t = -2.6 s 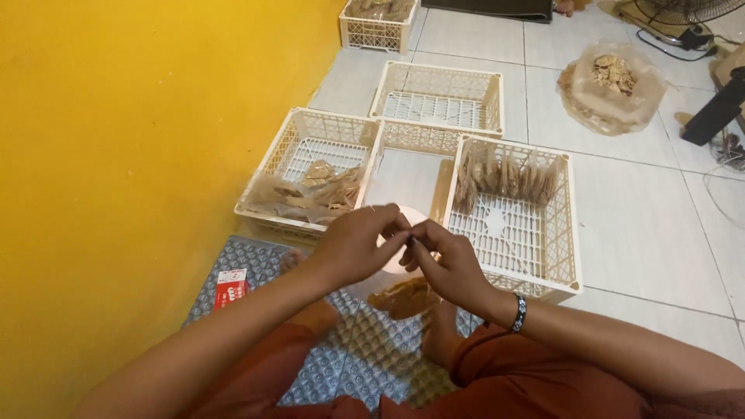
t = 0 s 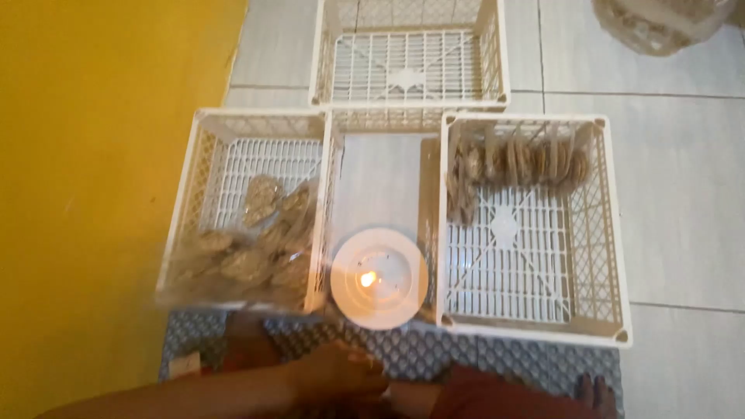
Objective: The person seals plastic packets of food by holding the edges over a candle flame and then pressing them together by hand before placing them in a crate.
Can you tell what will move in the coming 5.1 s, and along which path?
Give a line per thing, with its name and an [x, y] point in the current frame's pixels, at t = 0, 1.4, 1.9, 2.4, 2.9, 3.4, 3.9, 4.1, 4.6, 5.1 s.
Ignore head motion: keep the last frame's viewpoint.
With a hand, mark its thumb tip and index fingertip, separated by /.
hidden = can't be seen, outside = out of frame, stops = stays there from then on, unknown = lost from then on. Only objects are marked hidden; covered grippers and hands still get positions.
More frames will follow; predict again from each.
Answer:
clear plastic packet of crackers: hidden [401, 338] [404, 329] [401, 320] [402, 314] stops
left hand: [375, 392]/[376, 385] [410, 323]/[412, 301] [393, 298]/[399, 294] [389, 287]/[394, 286] [388, 282]/[393, 282] [387, 277]/[393, 279] [390, 276]/[395, 278] stops
right hand: [348, 401]/[344, 401] [415, 314]/[408, 319] [422, 295]/[414, 298] [430, 287]/[423, 294] [429, 282]/[420, 289] [428, 277]/[420, 287] [431, 276]/[421, 288] [432, 277]/[421, 287] [437, 277]/[426, 285] [439, 284]/[433, 284]

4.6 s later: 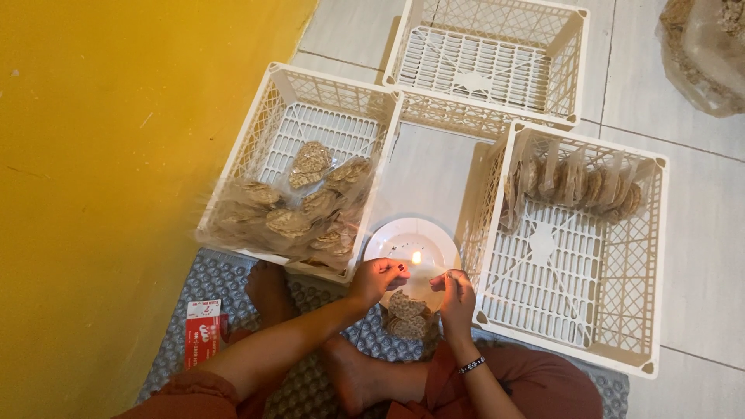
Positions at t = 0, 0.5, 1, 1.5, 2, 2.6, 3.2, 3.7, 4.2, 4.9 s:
right hand: [450, 273]/[436, 280] [449, 278]/[442, 276] [443, 277]/[440, 274] [447, 276]/[445, 279] [446, 274]/[448, 275] [450, 274]/[450, 276] [458, 281]/[458, 280] [462, 288]/[461, 288] [457, 286]/[456, 285] [456, 283]/[454, 279]

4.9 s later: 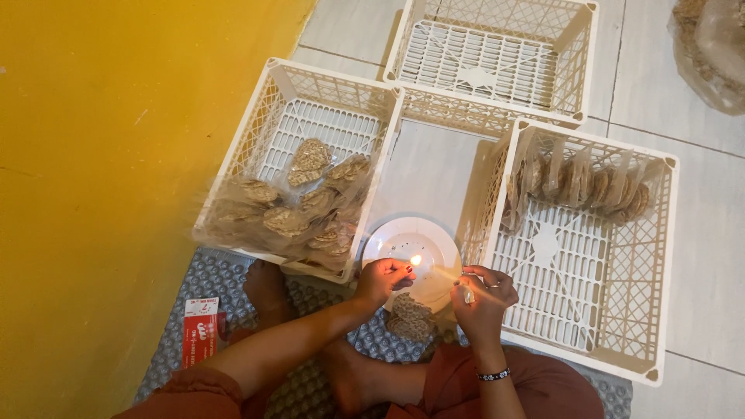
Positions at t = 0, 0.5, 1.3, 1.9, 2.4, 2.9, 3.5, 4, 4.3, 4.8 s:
clear plastic packet of crackers: [413, 307] [412, 307] [409, 309] [408, 309] [407, 309] [406, 309] [402, 316] [403, 321] [416, 334] [419, 352]
left hand: [407, 270]/[410, 273] [406, 270]/[410, 272] [399, 266]/[398, 268] [395, 265]/[396, 268] [392, 264]/[392, 267] [385, 263]/[388, 268] [379, 279]/[382, 284] [370, 319]/[372, 316] [385, 319]/[379, 312] [381, 325]/[388, 326]
right hand: [457, 288]/[455, 284] [456, 287]/[455, 284] [447, 280]/[447, 283] [445, 281]/[445, 281] [442, 280]/[442, 279] [435, 272]/[438, 275] [431, 282]/[433, 287] [436, 324]/[432, 321] [456, 342]/[461, 337] [460, 369]/[456, 361]

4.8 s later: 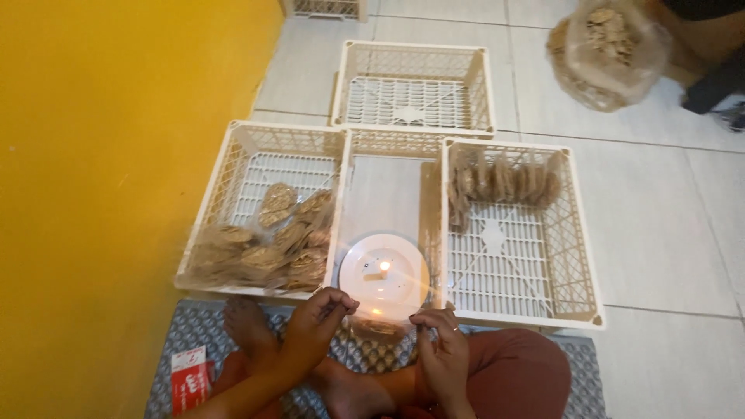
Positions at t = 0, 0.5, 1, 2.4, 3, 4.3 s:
clear plastic packet of crackers: [381, 324] [410, 318] [415, 315] [404, 319] [402, 319] [396, 325]
left hand: [346, 308]/[352, 308] [374, 316]/[381, 303] [383, 313]/[386, 304] [371, 320]/[377, 304] [369, 314]/[375, 302] [363, 318]/[368, 316]
right hand: [416, 330]/[411, 323] [439, 336]/[441, 324] [444, 335]/[446, 320] [432, 335]/[434, 320] [433, 337]/[434, 324] [436, 334]/[430, 327]

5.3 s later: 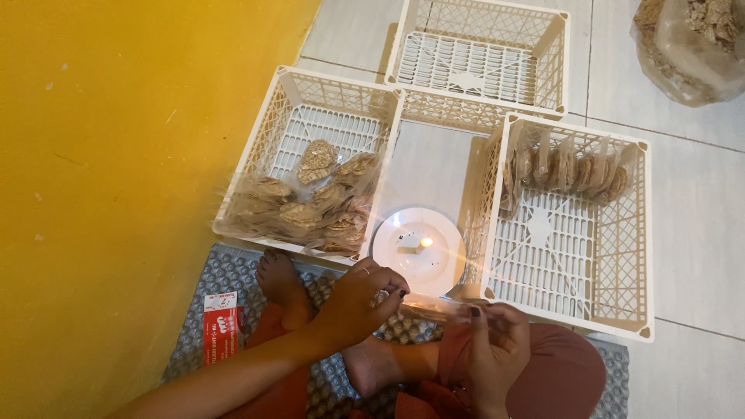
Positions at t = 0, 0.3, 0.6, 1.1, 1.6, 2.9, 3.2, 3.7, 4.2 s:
clear plastic packet of crackers: [434, 310] [431, 315] [426, 325] [424, 329] [428, 336] [445, 333] [460, 329] [444, 344] [439, 324]
left hand: [397, 298]/[403, 292] [394, 303]/[399, 293] [424, 329]/[433, 305] [423, 324]/[420, 325] [417, 317]/[419, 313] [402, 311]/[403, 304] [381, 305]/[390, 290] [423, 343]/[427, 330] [421, 330]/[431, 326]
right hand: [474, 313]/[488, 310] [473, 317]/[489, 318] [456, 330]/[477, 329] [444, 335]/[463, 352] [457, 343]/[476, 366] [493, 353]/[515, 372] [502, 349]/[520, 358] [463, 348]/[482, 346] [457, 336]/[454, 327]

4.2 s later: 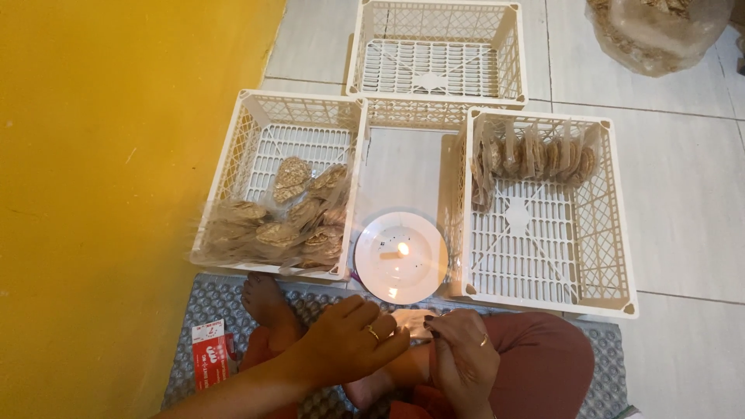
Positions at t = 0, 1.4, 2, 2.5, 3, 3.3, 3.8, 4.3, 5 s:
clear plastic packet of crackers: [411, 325] [404, 316] [389, 313] [385, 311] [384, 319] [392, 310] [389, 330] [392, 322] [389, 317]
left hand: [393, 333]/[401, 328] [386, 331]/[394, 317] [375, 329]/[387, 315] [371, 332]/[377, 318] [376, 336]/[391, 317] [383, 330]/[392, 314] [378, 320]/[379, 310] [363, 308]/[363, 301] [355, 319]/[356, 299]
right hand: [432, 334]/[427, 326] [432, 318]/[432, 311] [421, 322]/[414, 307] [475, 301]/[469, 298] [405, 332]/[397, 321] [397, 336]/[394, 326] [402, 338]/[400, 330] [423, 335]/[418, 327] [421, 337]/[417, 327]

